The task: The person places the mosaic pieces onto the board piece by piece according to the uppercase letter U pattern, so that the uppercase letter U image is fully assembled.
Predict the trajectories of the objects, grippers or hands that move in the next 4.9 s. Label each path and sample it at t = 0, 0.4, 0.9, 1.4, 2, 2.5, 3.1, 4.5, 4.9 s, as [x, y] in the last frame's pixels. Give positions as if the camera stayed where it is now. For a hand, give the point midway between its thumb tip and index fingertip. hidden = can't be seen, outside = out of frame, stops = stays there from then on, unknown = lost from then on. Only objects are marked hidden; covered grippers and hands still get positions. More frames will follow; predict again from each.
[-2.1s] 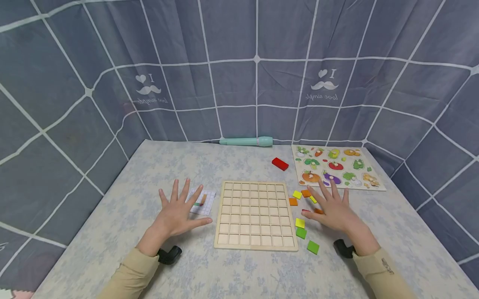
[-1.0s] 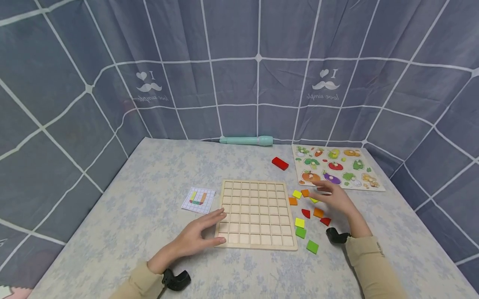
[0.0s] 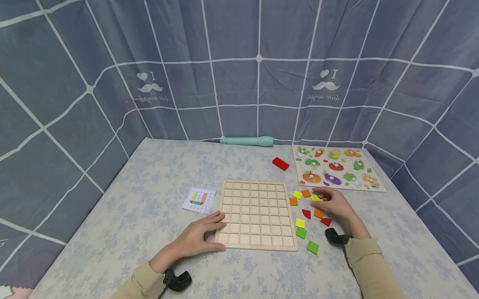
yellow square tile: [315, 198] [315, 198] [316, 197] [307, 190] [259, 183] [238, 191] stops
right hand: [309, 196] [310, 197] [311, 197] [304, 189] [256, 182] [233, 190] [232, 192] [293, 181] [293, 188]

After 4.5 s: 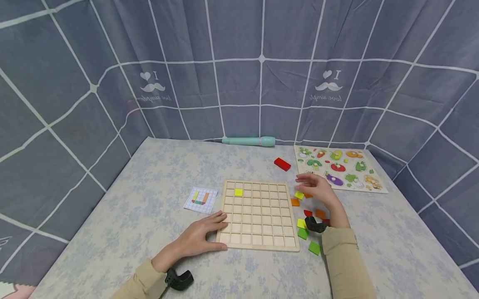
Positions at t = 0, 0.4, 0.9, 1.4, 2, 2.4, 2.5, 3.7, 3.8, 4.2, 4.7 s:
yellow square tile: [299, 195] [299, 195] [299, 194] [299, 195] [299, 195] [301, 194] [302, 193] [239, 194] [238, 197] stops
right hand: [295, 182] [295, 189] [295, 191] [296, 193] [297, 194] [298, 195] [298, 193] [237, 195] stops

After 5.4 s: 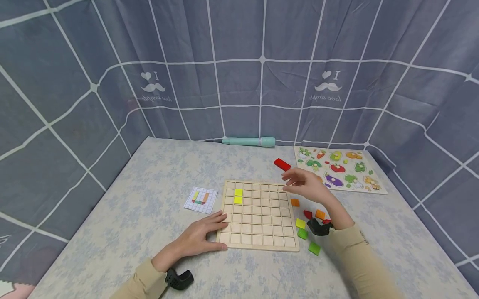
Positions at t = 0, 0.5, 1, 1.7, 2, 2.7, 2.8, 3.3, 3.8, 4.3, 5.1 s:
yellow square tile: [301, 223] [301, 223] [301, 223] [300, 223] [300, 223] [300, 221] [300, 221] [301, 221] [292, 208] [263, 197] [239, 205]
right hand: [280, 184] [296, 205] [298, 218] [297, 223] [298, 222] [297, 223] [298, 223] [298, 223] [289, 210] [259, 199] [235, 206]

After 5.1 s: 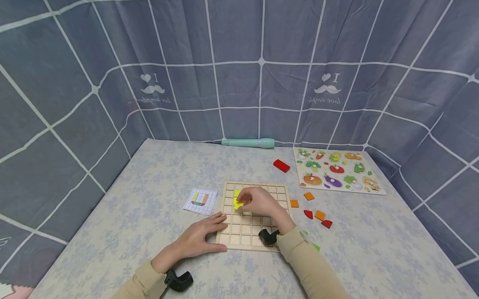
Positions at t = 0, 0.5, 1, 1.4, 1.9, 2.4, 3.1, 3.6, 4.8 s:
red quarter-circle tile: [308, 214] [308, 214] [308, 214] [308, 214] hidden hidden [308, 213] [308, 213] [300, 210]
right hand: [235, 207] [233, 209] [233, 210] [233, 210] [253, 203] [281, 213] [303, 214] [305, 215] [296, 212]

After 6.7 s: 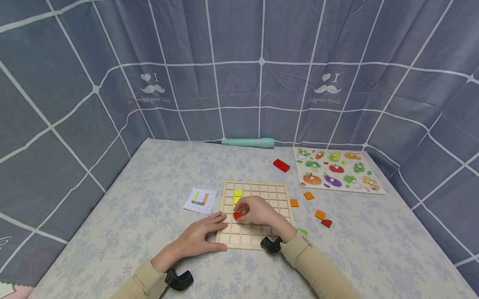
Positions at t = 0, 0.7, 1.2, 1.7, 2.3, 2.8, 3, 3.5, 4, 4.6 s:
right hand: [233, 218] [232, 220] [244, 210] [284, 201] [298, 224] [300, 231] [299, 232] [299, 235] [299, 234] [300, 227]

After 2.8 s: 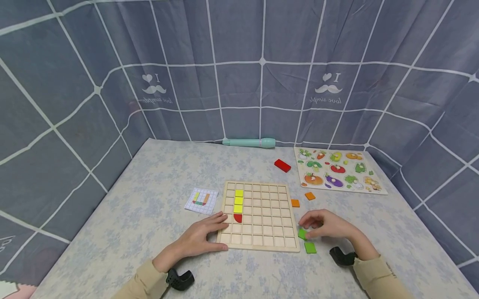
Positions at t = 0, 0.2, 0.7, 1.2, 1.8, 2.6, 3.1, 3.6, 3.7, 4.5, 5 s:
green square tile: [302, 233] [303, 234] [303, 234] [303, 232] [303, 225] [265, 213] [248, 219] stops
right hand: [301, 231] [300, 232] [300, 235] [300, 234] [301, 227] [263, 214] [245, 220] [245, 220] [245, 221] [275, 205] [300, 211]

